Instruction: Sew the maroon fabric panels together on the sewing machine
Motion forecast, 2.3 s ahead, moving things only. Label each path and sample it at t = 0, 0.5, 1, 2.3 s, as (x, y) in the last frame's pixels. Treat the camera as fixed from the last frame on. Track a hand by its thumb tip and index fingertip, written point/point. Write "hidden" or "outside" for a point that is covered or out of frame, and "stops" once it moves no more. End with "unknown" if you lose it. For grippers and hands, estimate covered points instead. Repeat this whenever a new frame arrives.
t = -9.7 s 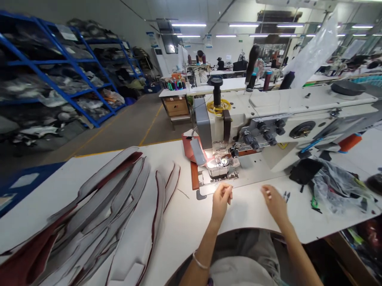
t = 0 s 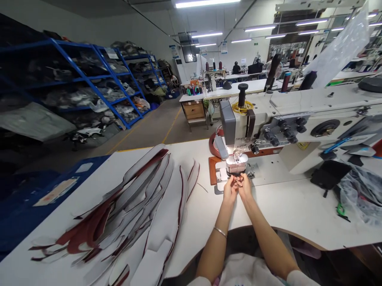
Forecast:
left hand: (234, 175)/(235, 178) (232, 173)/(235, 175) (221, 162)/(219, 165) unknown
right hand: (241, 174)/(242, 179) (241, 176)/(244, 183) (249, 162)/(254, 170) unknown

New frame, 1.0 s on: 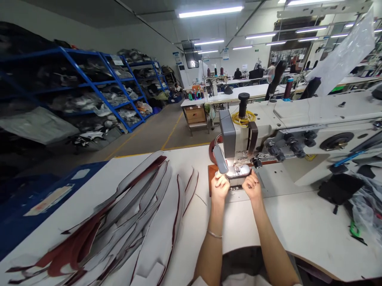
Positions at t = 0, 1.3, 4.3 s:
maroon and grey fabric panel: (160, 229) hidden (221, 217)

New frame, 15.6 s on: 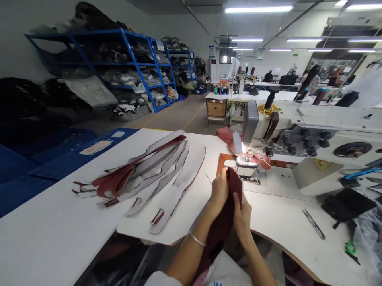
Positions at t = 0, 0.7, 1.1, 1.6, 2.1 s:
maroon and grey fabric panel: (224, 216) (234, 198) (238, 198) stops
left hand: (227, 175)/(230, 173) (246, 165)/(247, 166) (246, 162)/(242, 160) unknown
right hand: (238, 192)/(233, 187) (253, 168)/(255, 165) (252, 161)/(256, 165) (252, 159)/(259, 165) (252, 158)/(258, 162)

